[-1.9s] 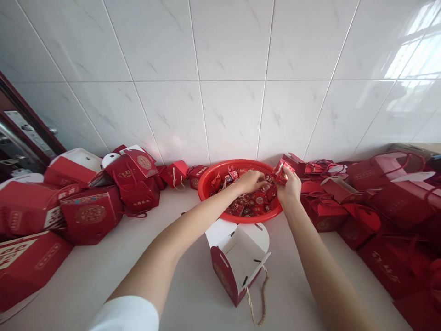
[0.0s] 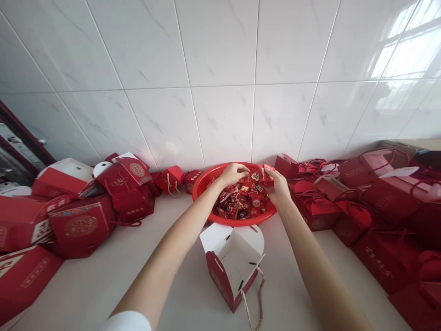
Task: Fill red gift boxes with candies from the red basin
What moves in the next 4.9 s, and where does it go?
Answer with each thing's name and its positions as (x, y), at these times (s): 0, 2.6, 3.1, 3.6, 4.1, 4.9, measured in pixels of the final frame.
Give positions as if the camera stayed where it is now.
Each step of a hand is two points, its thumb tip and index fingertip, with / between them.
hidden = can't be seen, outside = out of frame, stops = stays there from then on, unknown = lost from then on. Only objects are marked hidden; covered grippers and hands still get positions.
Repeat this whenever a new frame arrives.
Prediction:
red gift box with rope handle: (233, 267) hidden hidden (239, 296) (244, 295) (244, 295)
handful of red wrapped candies: (268, 175) (239, 260) (235, 296) (235, 296) hidden hidden
right hand: (263, 168)/(265, 169) (234, 247)/(226, 248) (236, 265)/(229, 274) (265, 307)/(250, 258) (259, 265)/(258, 242) (260, 281)/(253, 280)

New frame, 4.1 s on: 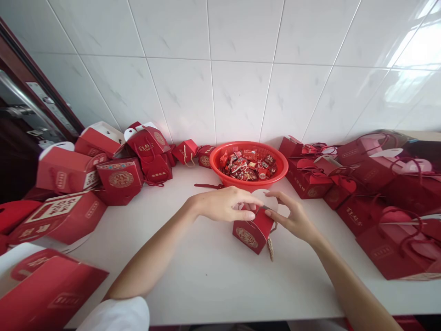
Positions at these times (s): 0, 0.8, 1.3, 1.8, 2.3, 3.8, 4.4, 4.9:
red gift box with rope handle: (254, 227) (255, 226) (266, 221) (311, 211) (327, 201) (322, 199) stops
red gift box with white flaps: (50, 291) (50, 291) (50, 291) (50, 291) hidden (32, 303) (216, 229) (270, 225)
left hand: (255, 216)/(265, 209) (255, 222)/(253, 209) (271, 218)/(263, 208) (316, 207)/(305, 198) (327, 200)/(321, 186) (61, 265)/(81, 253) (210, 223)/(224, 231) (285, 227)/(292, 225)
right hand: (266, 209)/(264, 196) (267, 215)/(261, 217) (279, 214)/(274, 197) (339, 197)/(339, 192) (331, 201)/(326, 202) (315, 217)/(313, 220) (287, 226)/(285, 212) (273, 238)/(279, 199)

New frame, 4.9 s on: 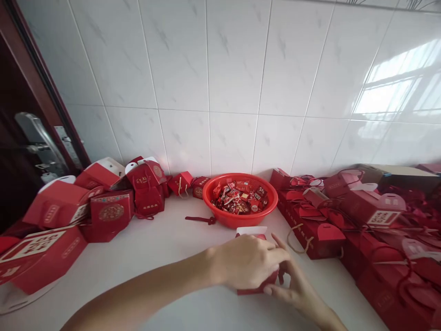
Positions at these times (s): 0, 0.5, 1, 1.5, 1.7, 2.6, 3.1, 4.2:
red gift box with white flaps: (256, 267) (248, 260) (247, 257) (248, 251) (247, 253) (228, 264) (232, 254) (205, 254)
left hand: (275, 269)/(283, 266) (246, 244)/(250, 247) (251, 270)/(255, 225) (243, 259)/(246, 238) (237, 260)/(245, 227) (219, 275)/(232, 243) (229, 261)/(231, 238) (232, 219)/(237, 216)
right hand: (266, 284)/(272, 235) (261, 282)/(261, 230) (257, 247)/(255, 266) (262, 254)/(261, 229) (261, 266)/(260, 229) (245, 278)/(245, 233) (253, 259)/(245, 226) (247, 190)/(249, 192)

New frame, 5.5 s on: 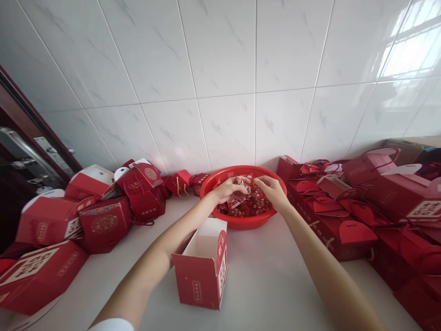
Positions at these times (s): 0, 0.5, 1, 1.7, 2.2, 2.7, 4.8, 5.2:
handful of red and gold wrapped candies: (243, 187) (250, 183) (258, 188) (257, 186) (263, 185) stops
left hand: (247, 194)/(250, 185) (250, 185)/(248, 182) (252, 195)/(251, 189) (253, 196)/(249, 193) (233, 186)/(236, 180) (223, 195)/(233, 189) unknown
right hand: (252, 179)/(252, 183) (251, 183)/(260, 186) (254, 185)/(260, 183) (250, 189)/(257, 182) (254, 179)/(260, 182) (255, 179)/(260, 181) (253, 180)/(261, 183) (254, 181)/(262, 185)

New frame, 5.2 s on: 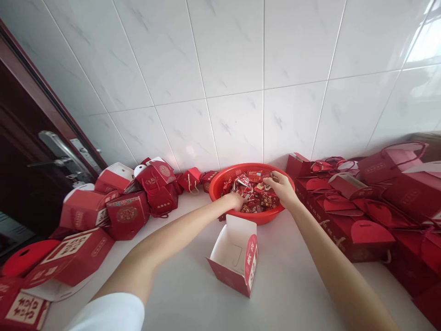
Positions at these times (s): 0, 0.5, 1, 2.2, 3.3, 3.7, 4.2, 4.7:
handful of red and gold wrapped candies: (269, 182) (268, 181) (267, 182) (257, 184) stops
left hand: (235, 216)/(247, 208) (247, 200)/(251, 194) (248, 186)/(245, 181) (254, 181)/(249, 178) (255, 190)/(255, 180) (253, 192)/(254, 176) (255, 194)/(256, 180) (256, 194)/(257, 183)
right hand: (261, 178)/(270, 181) (261, 178)/(271, 182) (261, 178)/(272, 181) (257, 184)/(264, 184) (257, 183)/(263, 184) (256, 183)/(263, 185) (256, 182)/(256, 182) (256, 182)/(257, 185)

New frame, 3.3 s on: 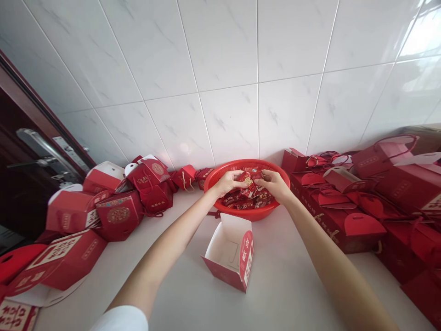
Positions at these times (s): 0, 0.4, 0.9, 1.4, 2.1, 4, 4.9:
handful of red and gold wrapped candies: (252, 180) (251, 180) (252, 181) (253, 182) (254, 183) hidden (269, 176)
left hand: (251, 187)/(251, 176) (249, 188)/(249, 172) (251, 190)/(252, 176) (252, 190)/(253, 180) (249, 179)/(249, 182) (259, 207)/(256, 202) (245, 169)/(242, 167)

